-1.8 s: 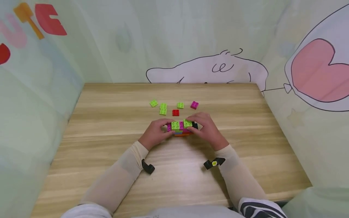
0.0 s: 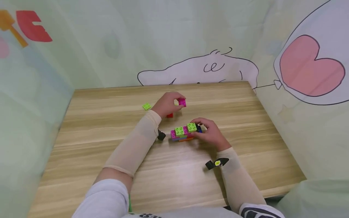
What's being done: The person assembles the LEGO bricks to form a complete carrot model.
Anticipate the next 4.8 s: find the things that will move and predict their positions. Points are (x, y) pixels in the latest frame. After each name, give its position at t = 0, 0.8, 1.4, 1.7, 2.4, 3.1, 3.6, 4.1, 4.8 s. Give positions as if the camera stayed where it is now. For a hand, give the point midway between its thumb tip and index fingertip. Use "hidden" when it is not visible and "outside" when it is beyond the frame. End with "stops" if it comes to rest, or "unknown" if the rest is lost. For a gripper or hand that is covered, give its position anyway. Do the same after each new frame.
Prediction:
multicolored LEGO model: (185, 133) (176, 133) (176, 134) (176, 134) (172, 135) stops
lime green LEGO brick: (192, 127) (181, 128) (181, 128) (181, 128) (177, 130) stops
magenta LEGO brick: (182, 102) (172, 129) (172, 130) (172, 128) (168, 131) stops
lime green LEGO brick: (173, 107) (173, 107) (173, 107) (173, 107) (174, 107) (183, 126) stops
left hand: (178, 104) (168, 130) (168, 130) (165, 131) (161, 135) (161, 134) (161, 134) (161, 134) (149, 115)
right hand: (184, 129) (174, 129) (173, 129) (182, 114) (167, 108) (177, 127) (174, 131) (173, 131) (170, 133)

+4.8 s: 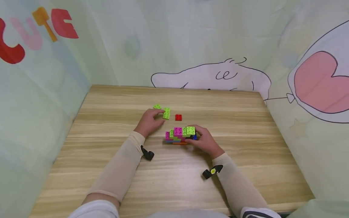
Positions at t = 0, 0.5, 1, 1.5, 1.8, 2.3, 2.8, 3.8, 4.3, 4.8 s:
lime green LEGO brick: (166, 116) (165, 117) (168, 119) (174, 130) (175, 131) (174, 130) (169, 130) stops
red LEGO brick: (178, 117) (178, 117) (178, 117) (178, 117) (178, 117) (178, 117) (178, 117) (189, 115) (179, 128) (180, 128)
left hand: (160, 115) (162, 117) (164, 120) (170, 133) (171, 134) (172, 133) (166, 136) stops
right hand: (179, 134) (178, 135) (179, 135) (179, 135) (179, 135) (179, 135) (181, 118) (180, 116) (172, 129) (173, 130)

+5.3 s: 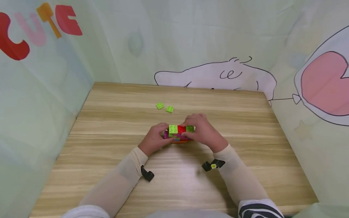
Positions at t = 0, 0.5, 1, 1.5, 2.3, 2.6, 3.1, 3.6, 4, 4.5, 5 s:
lime green LEGO brick: (160, 106) (160, 106) (160, 106) (162, 108) (170, 127) (171, 128) (170, 127) (166, 128) stops
lime green LEGO brick: (170, 109) (170, 109) (170, 109) (170, 109) (170, 109) (170, 109) (170, 109) (170, 109) (170, 109) (169, 110) (188, 117)
left hand: (168, 135) (158, 115) (156, 106) (158, 108) (164, 132) (165, 132) (167, 130) (164, 135) stops
right hand: (174, 131) (177, 131) (177, 135) (178, 134) (177, 135) (177, 135) (177, 135) (182, 116) (168, 111) (163, 111) (181, 118)

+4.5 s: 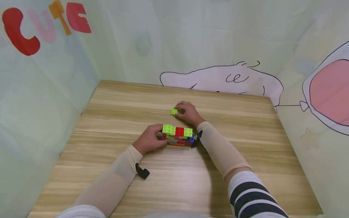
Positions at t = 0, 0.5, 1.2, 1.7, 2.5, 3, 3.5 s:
lime green LEGO brick: (188, 132) (190, 131) (190, 131) (191, 130) (191, 132) (190, 132) (192, 126)
lime green LEGO brick: (173, 130) (174, 130) (177, 130) (177, 130) (178, 131) (178, 131) (178, 125)
red LEGO brick: (179, 131) (181, 130) (183, 130) (184, 130) (184, 131) (184, 132) (185, 124)
lime green LEGO brick: (167, 128) (169, 128) (171, 128) (172, 128) (172, 129) (171, 129) (174, 121)
lime green LEGO brick: (174, 111) (192, 119) (197, 130) (198, 130) (198, 132) (198, 131) (198, 124)
right hand: (167, 112) (185, 119) (189, 130) (189, 130) (189, 133) (190, 133) (187, 138)

